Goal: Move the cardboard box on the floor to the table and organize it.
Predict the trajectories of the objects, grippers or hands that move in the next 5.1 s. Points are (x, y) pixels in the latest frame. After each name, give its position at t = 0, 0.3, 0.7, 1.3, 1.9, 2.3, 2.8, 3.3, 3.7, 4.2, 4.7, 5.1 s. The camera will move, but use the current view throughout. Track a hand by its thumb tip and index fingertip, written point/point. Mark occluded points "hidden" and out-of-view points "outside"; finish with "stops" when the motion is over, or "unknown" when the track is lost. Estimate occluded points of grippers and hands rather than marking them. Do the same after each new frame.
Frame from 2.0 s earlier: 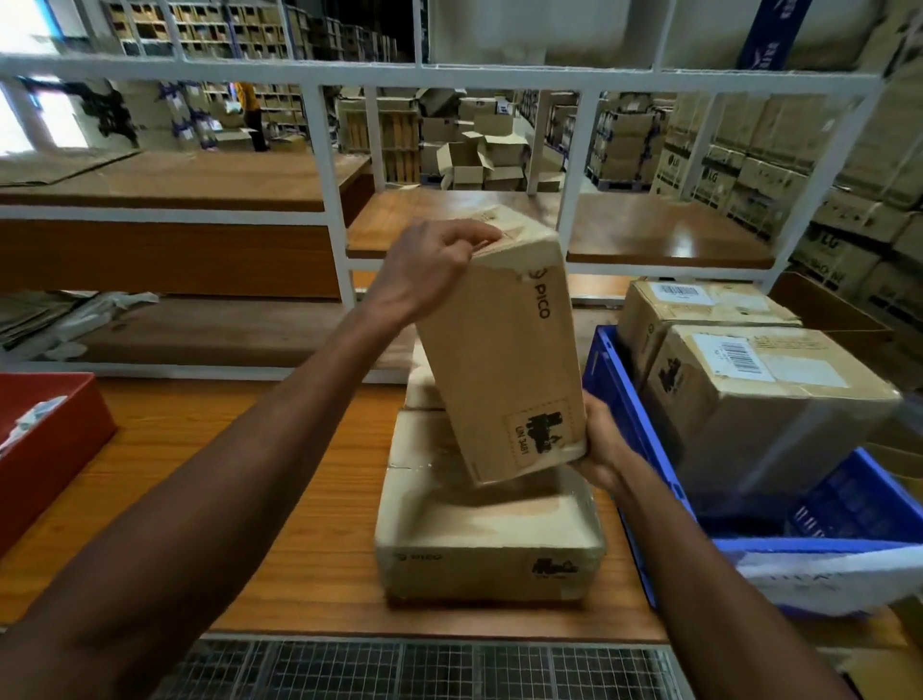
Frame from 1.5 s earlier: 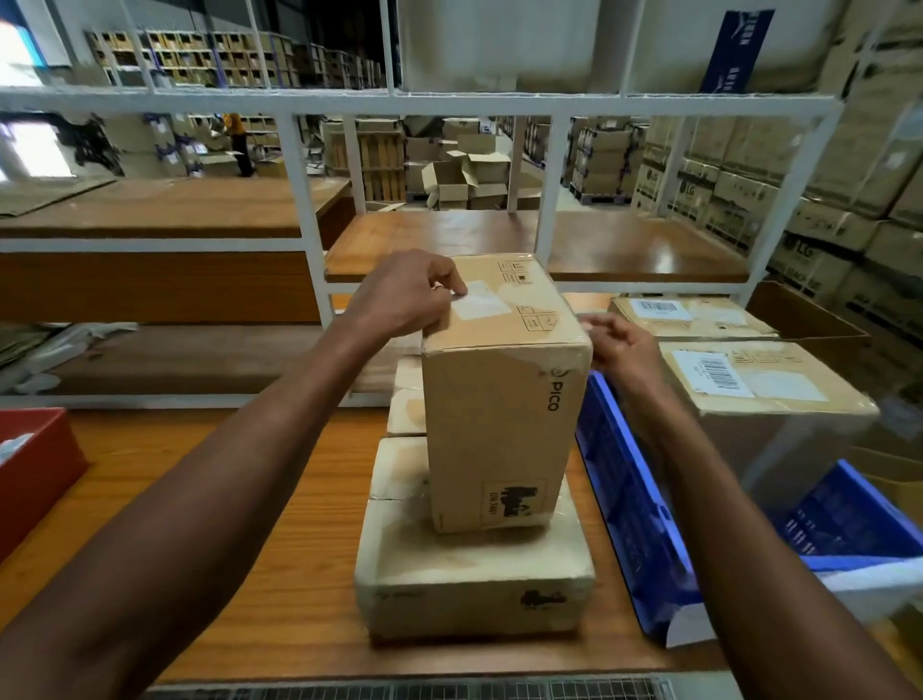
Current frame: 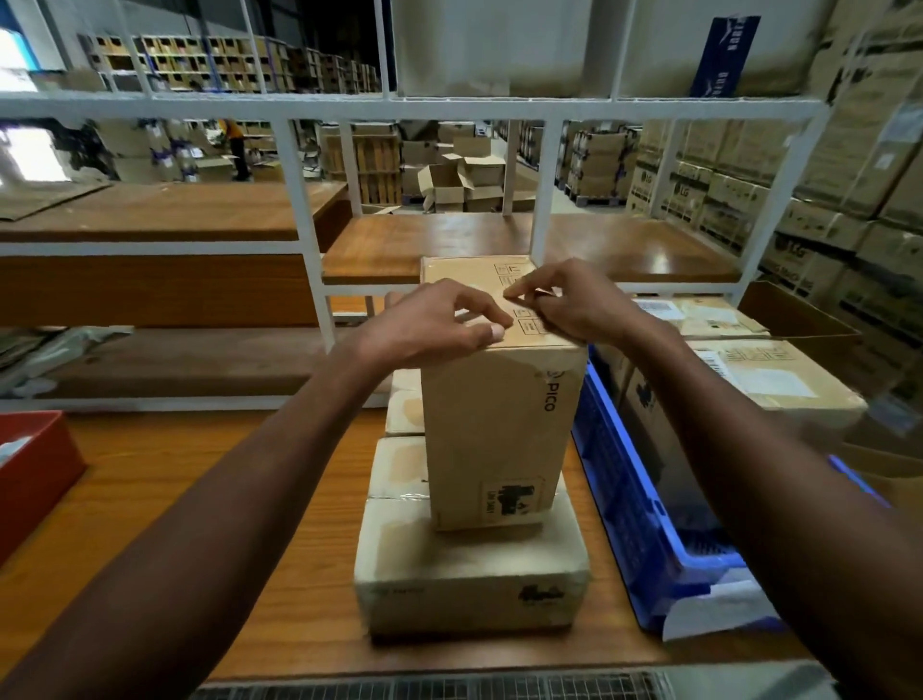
taped PICO cardboard box: (499, 393) (486, 395) (453, 389) (447, 394) (483, 429) (505, 376) (495, 381) (479, 385) (476, 386) (480, 386) (477, 392) (487, 387)
left hand: (503, 324)/(511, 316) (478, 326)/(496, 313) (407, 326)/(422, 297) (317, 353)/(351, 332) (391, 407)/(391, 400) (401, 431)/(411, 418) (421, 415)/(419, 415) (435, 269)/(441, 266) (445, 273)/(441, 269) (452, 292)/(467, 287) (432, 315)/(457, 296) (398, 394)/(401, 392)
right hand: (528, 296)/(504, 287) (581, 331)/(568, 340) (527, 430)/(528, 454) (561, 389)/(556, 405) (600, 397)/(567, 414) (603, 295)/(571, 290) (488, 288)/(467, 281) (495, 300)/(465, 308) (498, 257)/(484, 265) (494, 271)/(488, 281) (458, 314)/(464, 312) (482, 302)/(492, 303)

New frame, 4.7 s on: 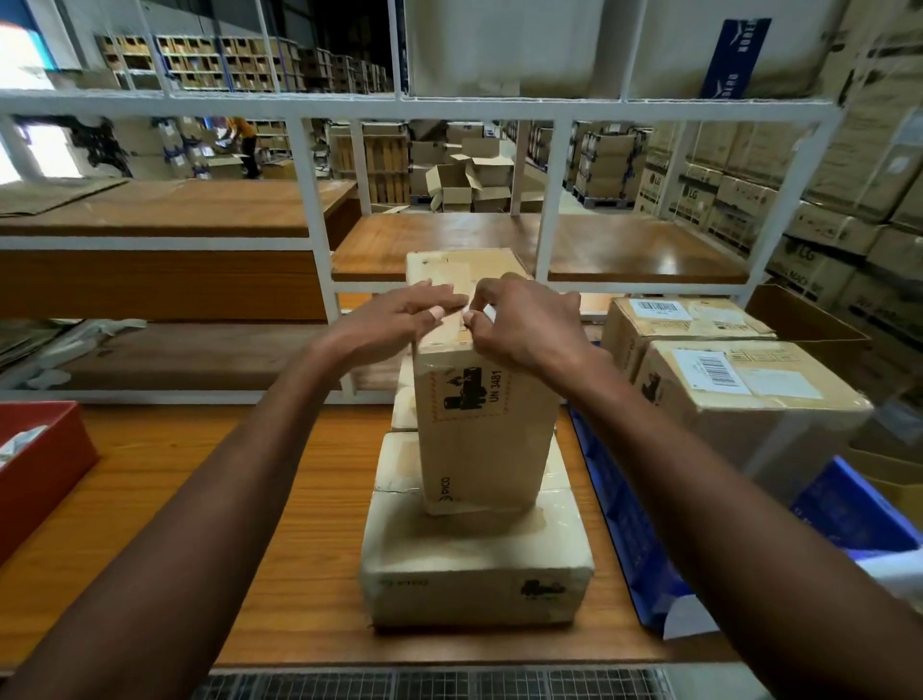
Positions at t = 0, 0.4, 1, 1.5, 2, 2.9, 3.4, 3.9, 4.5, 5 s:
taped PICO cardboard box: (483, 387) (495, 380) (537, 365) (488, 401) (478, 425) (475, 367) (473, 367) (476, 363) (494, 356) (494, 356)
left hand: (441, 311)/(465, 292) (405, 389)/(408, 387) (454, 412)/(454, 421) (389, 372)/(396, 340) (386, 401)/(384, 381) (398, 346)/(402, 332) (395, 342)/(399, 326) (393, 341)/(379, 334) (472, 467)/(489, 464) outside
right hand: (466, 310)/(472, 308) (489, 298)/(500, 300) (616, 287)/(596, 278) (621, 381)/(577, 395) (594, 418)/(578, 417) (559, 346)/(556, 341) (554, 344)/(554, 335) (553, 347)/(559, 339) (633, 531)/(612, 526) outside

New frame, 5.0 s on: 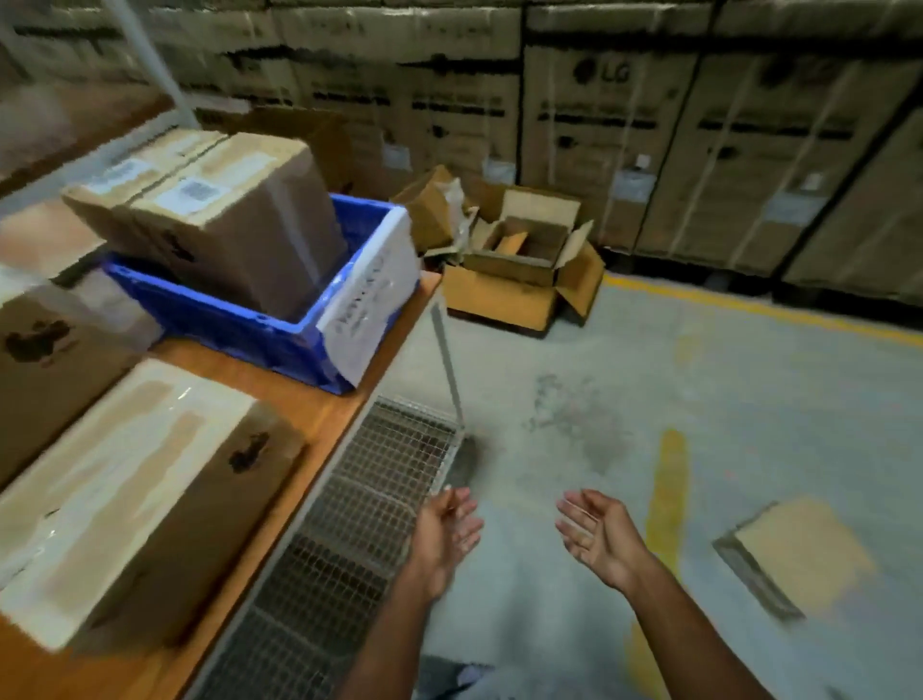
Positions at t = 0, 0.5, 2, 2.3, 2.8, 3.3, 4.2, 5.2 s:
brown PICO cardboard box: (796, 556) (796, 556) (815, 544) (811, 545) (862, 481) (894, 378) (424, 455) (120, 403)
left hand: (452, 493)/(473, 496) (736, 558)/(755, 573) (790, 534)/(756, 518) (791, 532)/(768, 523) (822, 462)/(791, 455) (828, 365)/(787, 362) (346, 529)/(324, 514) outside
right hand: (579, 493)/(562, 499) outside/(905, 677) (821, 570)/(825, 577) (821, 562)/(827, 574) (882, 503)/(899, 516) outside (471, 402)/(461, 343) (94, 408)/(198, 336)

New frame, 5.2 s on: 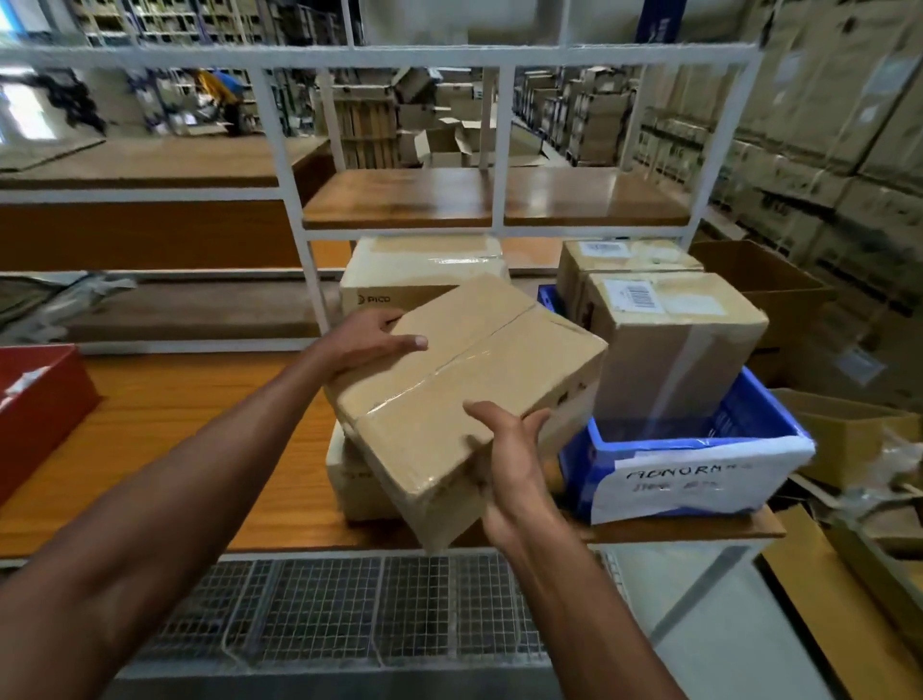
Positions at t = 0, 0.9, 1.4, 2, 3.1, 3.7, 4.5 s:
brown PICO cardboard box: (469, 397) (429, 372) (435, 379) (438, 379) (429, 377) (427, 329) (441, 333)
left hand: (428, 340)/(416, 325) (423, 330)/(420, 302) (391, 340)/(397, 310) (415, 362)/(420, 318) (396, 436)/(380, 355) (369, 316)/(326, 262) (411, 286)/(422, 271)
right hand: (457, 403)/(542, 401) (451, 341)/(457, 334) (449, 322)/(458, 314) (455, 343)/(454, 318) (494, 421)/(502, 359) (495, 293)/(529, 252) (459, 283)/(475, 272)

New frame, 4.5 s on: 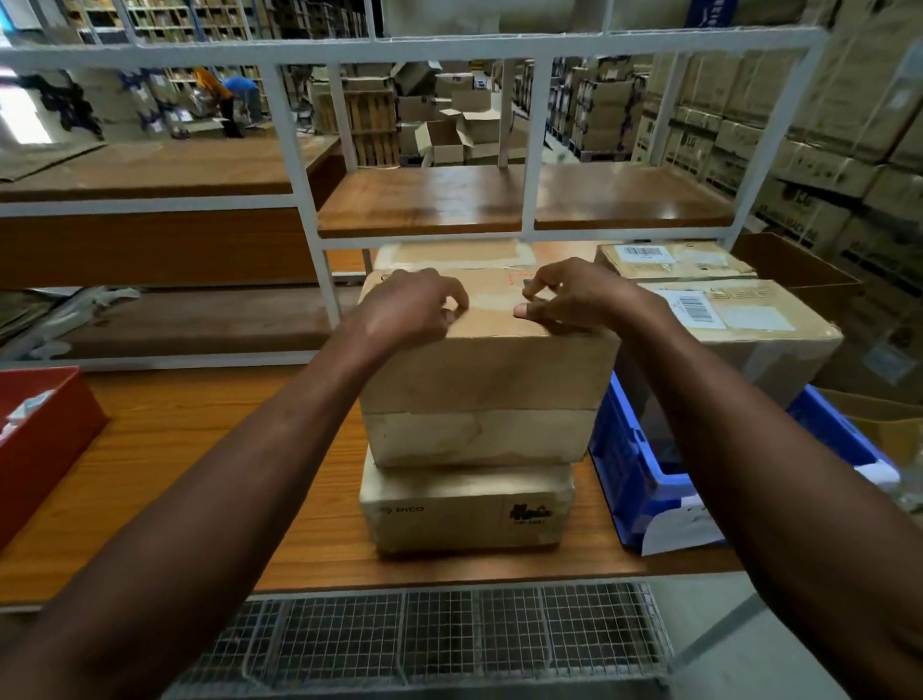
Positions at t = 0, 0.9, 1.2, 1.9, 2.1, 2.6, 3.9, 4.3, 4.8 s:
brown PICO cardboard box: (487, 361) (481, 367) (483, 371) (492, 423) (488, 422) (492, 423) (496, 413) (490, 377) (495, 371)
left hand: (455, 310)/(465, 291) (408, 403)/(335, 323) (410, 365)/(323, 298) (427, 375)/(387, 339) (427, 375)/(389, 343) (467, 380)/(447, 337) (431, 415)/(369, 336) (438, 324)/(414, 274) (454, 313)/(439, 296)
right hand: (509, 305)/(522, 290) (582, 361)/(630, 321) (575, 338)/(615, 307) (534, 361)/(555, 338) (501, 365)/(514, 336) (506, 376)/(515, 347) (577, 395)/(597, 346) (568, 291)/(564, 284) (525, 307)/(536, 301)

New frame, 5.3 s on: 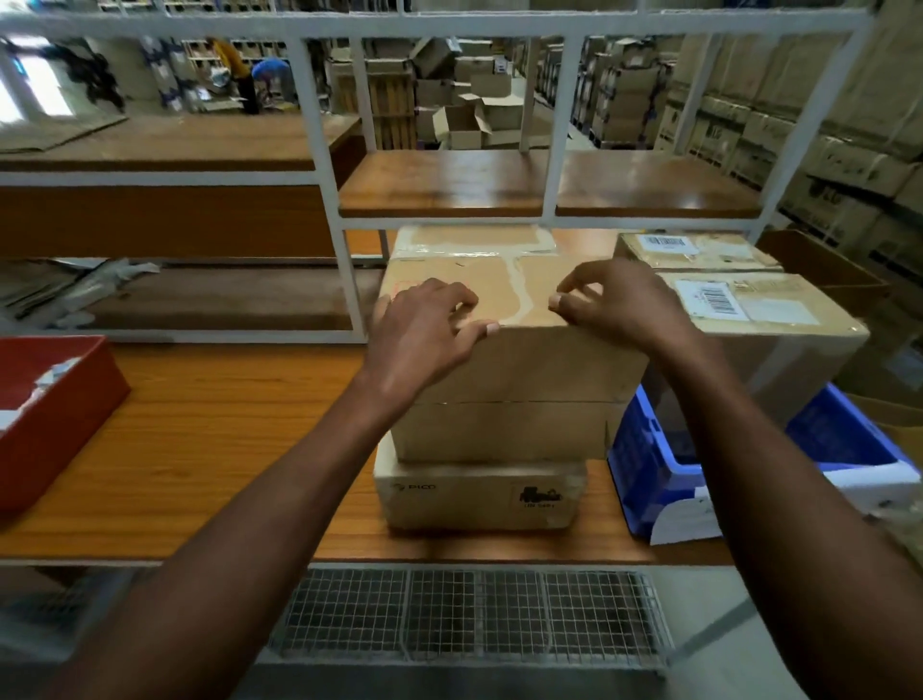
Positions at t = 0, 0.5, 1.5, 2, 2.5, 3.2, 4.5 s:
brown PICO cardboard box: (508, 354) (512, 357) (495, 387) (498, 387) (499, 390) (465, 327) (495, 343)
left hand: (493, 318)/(474, 289) (452, 367)/(395, 295) (452, 341)/(437, 314) (491, 362)/(474, 335) (416, 365)/(386, 340) (430, 205)/(435, 167) (455, 219)/(465, 211)
right hand: (552, 290)/(559, 287) (591, 365)/(660, 314) (508, 351)/(513, 321) (509, 361)/(510, 330) (563, 372)/(577, 339) (568, 348)/(547, 368) (517, 212)/(504, 206)

